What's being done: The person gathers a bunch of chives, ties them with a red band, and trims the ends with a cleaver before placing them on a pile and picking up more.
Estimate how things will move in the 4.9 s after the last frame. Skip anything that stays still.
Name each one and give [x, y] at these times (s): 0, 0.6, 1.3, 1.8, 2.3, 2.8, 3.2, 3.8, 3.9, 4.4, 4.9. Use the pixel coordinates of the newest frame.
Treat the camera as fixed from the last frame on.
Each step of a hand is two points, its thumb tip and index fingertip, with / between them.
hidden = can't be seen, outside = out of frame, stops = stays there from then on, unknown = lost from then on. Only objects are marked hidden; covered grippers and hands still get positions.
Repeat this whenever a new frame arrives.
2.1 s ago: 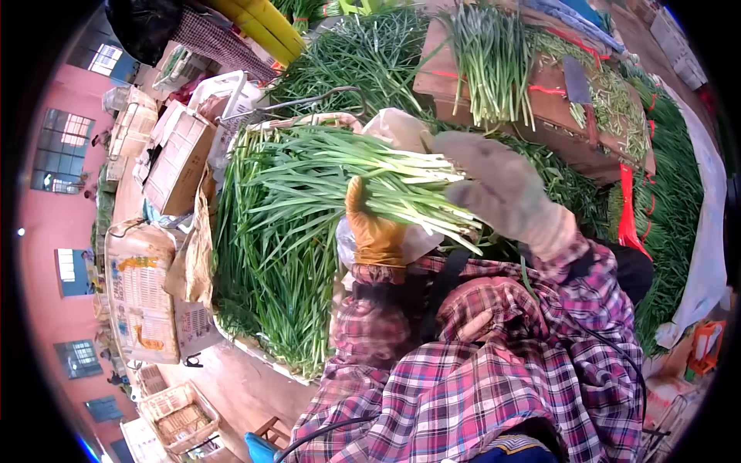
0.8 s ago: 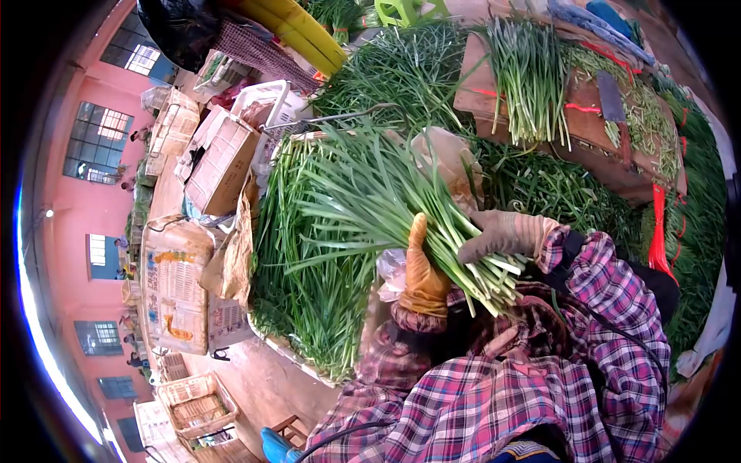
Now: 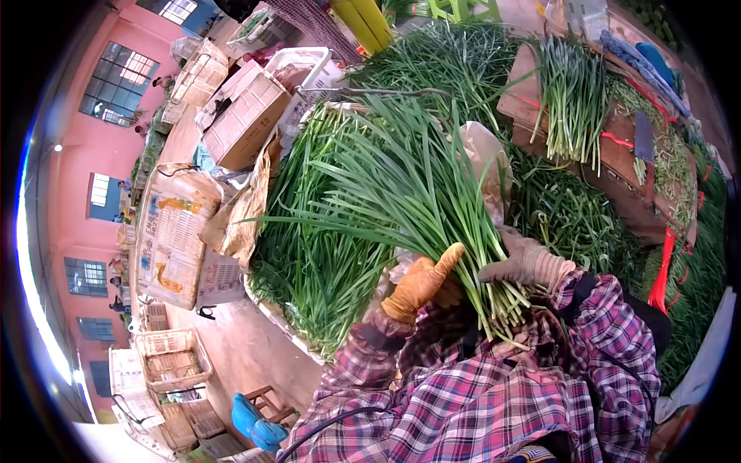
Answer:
bunch of green chives: [446, 220] [437, 214] [405, 107] [675, 77] [648, 108] [658, 99] [626, 78] [591, 92] [593, 93] [594, 95] [590, 90]
left hand: [465, 246]/[458, 269] [448, 230]/[476, 223] [500, 202]/[486, 155] [675, 112]/[684, 106] [655, 140]/[647, 126] [666, 106]/[666, 104] [634, 77]/[628, 82] [601, 97]/[599, 105] [601, 95]/[600, 105] [601, 104]/[600, 111] [590, 94]/[595, 108]
right hand: [481, 276]/[493, 222] [461, 273]/[484, 197] [480, 217]/[479, 153] [666, 112]/[678, 87] [643, 141]/[647, 137] [661, 111]/[660, 106] [629, 81]/[622, 87] [596, 100]/[589, 115] [598, 100]/[595, 113] [597, 152]/[603, 159] [717, 175]/[710, 165]

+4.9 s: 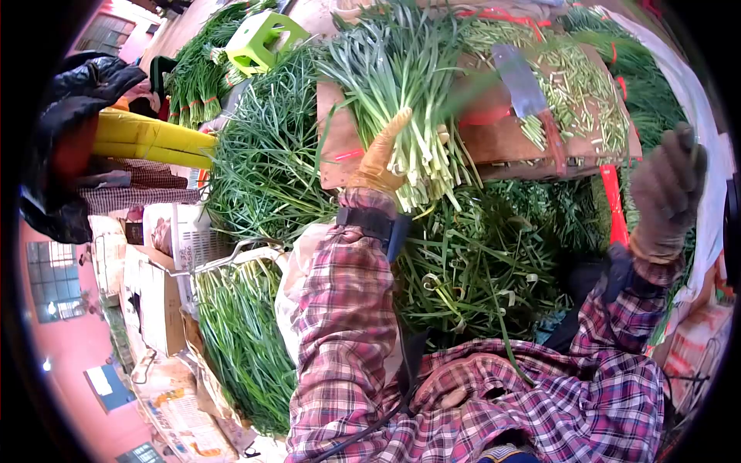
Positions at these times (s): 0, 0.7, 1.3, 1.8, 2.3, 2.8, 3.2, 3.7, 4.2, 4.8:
bunch of green chives: [403, 98] [400, 98] [398, 96] [403, 104] [404, 101] [409, 104] [413, 109] [402, 100] [397, 116] [402, 120]
left hand: [403, 110]/[425, 112] [377, 107]/[413, 109] [401, 107]/[409, 109] [395, 109]/[417, 112] [391, 109]/[414, 110] [417, 132]/[431, 135] [445, 174]/[444, 166] [432, 175]/[428, 168] [364, 148]/[368, 153] [331, 166]/[341, 164]
right hand: [682, 154]/[664, 144] [510, 219]/[506, 220] [407, 136]/[421, 138] [434, 209]/[444, 214] [449, 233]/[449, 232] [420, 190]/[423, 191] [428, 158]/[451, 149] [405, 147]/[444, 130] [416, 145]/[449, 130] [493, 137]/[493, 142]

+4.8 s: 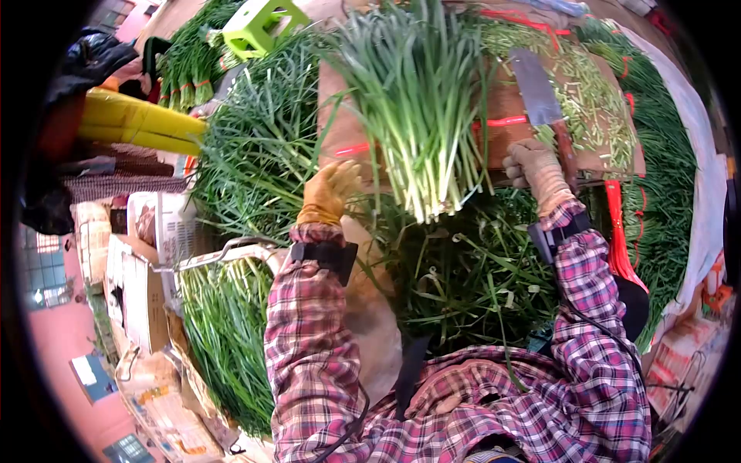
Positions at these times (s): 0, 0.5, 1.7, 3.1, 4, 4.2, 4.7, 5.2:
bunch of green chives: [417, 116] [417, 116] [417, 116] [417, 116] [417, 116] [389, 114] [367, 106] [365, 107]
red tie band: [504, 122] [504, 122] [504, 122] [496, 120] [465, 119] [445, 105] [372, 115] [362, 123]
left hand: [331, 161]/[341, 160] [322, 159]/[310, 135] [183, 160]/[184, 164] [339, 149]/[335, 148] [341, 126]/[344, 130] [333, 120]/[342, 125] [392, 159]/[345, 128] [391, 159]/[344, 123]
right hand: [508, 145]/[506, 148] [510, 148]/[508, 154] [518, 161]/[512, 159] [489, 117]/[489, 110] [462, 122]/[458, 114] [445, 108]/[434, 102] [367, 127]/[361, 118] [359, 137]/[355, 120]

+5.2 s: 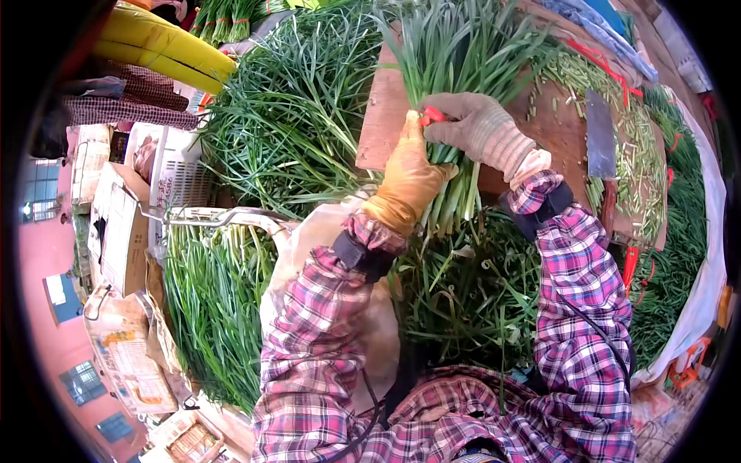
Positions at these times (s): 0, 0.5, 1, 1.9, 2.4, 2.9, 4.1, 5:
bunch of green chives: [454, 104] [478, 81] [547, 120] [537, 87] [563, 98] [574, 114] [585, 103] [611, 107]
red tie band: [432, 116] [425, 120] [483, 148] [486, 78] [515, 89] [513, 125] [510, 92] [494, 76]
left hand: [450, 164]/[409, 107] [457, 169]/[427, 110] [495, 75]/[508, 96] [518, 53]/[513, 36] [585, 49]/[571, 32] [478, 150]/[470, 81] [493, 123]/[493, 85] [502, 113]/[483, 99]
right hand: [428, 132]/[426, 110] [425, 129]/[425, 118] [505, 146]/[499, 141] [510, 107]/[509, 98] [534, 113]/[525, 98] [521, 76]/[518, 80] [516, 121]/[515, 112] [499, 82]/[506, 86]

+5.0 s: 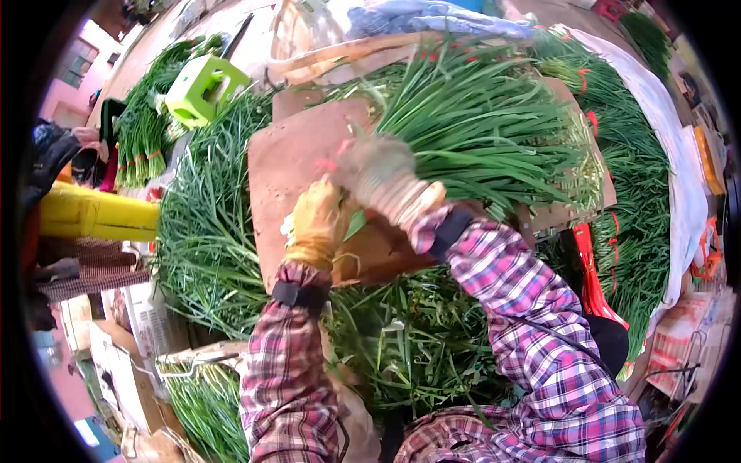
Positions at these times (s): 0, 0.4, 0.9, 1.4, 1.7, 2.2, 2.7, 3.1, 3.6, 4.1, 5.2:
bunch of green chives: [446, 133] [415, 162] [405, 173] [394, 120] [248, 210] outside outside [136, 365] [306, 222] [334, 233] [334, 238]
red tie band: [333, 162] [351, 219] [365, 216] [358, 162] [348, 81] outside hidden [78, 318] [376, 195] [397, 250] hidden
cleaver with wooden handle: [489, 156] [489, 156] [489, 156] [489, 156] [489, 156] [489, 156] [489, 156] [489, 156] [489, 156] [489, 156] [527, 167]
left hand: [358, 194]/[338, 188] [365, 193]/[343, 183] [364, 199]/[346, 188] [395, 232]/[333, 215] [628, 158]/[571, 116] outside/[618, 412] unknown
right hand: [339, 168]/[350, 164] [323, 166]/[300, 133] [341, 210]/[354, 166] [358, 222]/[374, 216] [407, 102]/[407, 103] outside [87, 199]/[100, 125] [205, 309]/[163, 291] [390, 207]/[395, 203] [425, 262]/[425, 249] [531, 234]/[539, 219]

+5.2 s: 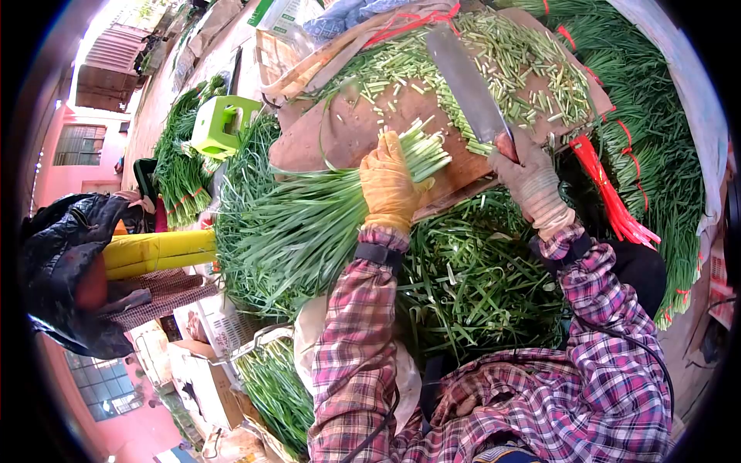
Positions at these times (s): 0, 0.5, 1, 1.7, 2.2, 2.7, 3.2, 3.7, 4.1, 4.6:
bunch of green chives: [336, 203] [334, 200] [332, 204] [334, 205] [333, 206] [337, 199] [326, 202] [330, 207] [328, 206] [314, 213]
cleaver with wooden handle: [472, 95] [475, 83] [471, 77] [471, 77] [473, 80] [476, 83] [476, 67] [421, 143] [416, 153] [418, 150]
left hand: [426, 177]/[385, 127] [429, 178]/[381, 126] [427, 176]/[377, 126] [423, 177]/[380, 128] [423, 173]/[393, 131] [423, 176]/[396, 140] [418, 181]/[380, 123] [415, 180]/[387, 137] [414, 178]/[385, 135] [394, 165]/[366, 127]
right hand: [496, 152]/[503, 138] [497, 108]/[503, 102] [435, 126]/[429, 125] [485, 74]/[479, 70] [329, 99]/[314, 71] [511, 128]/[516, 115] [511, 126]/[515, 113] [462, 204]/[466, 192] [450, 205]/[459, 195] [447, 208]/[460, 194]

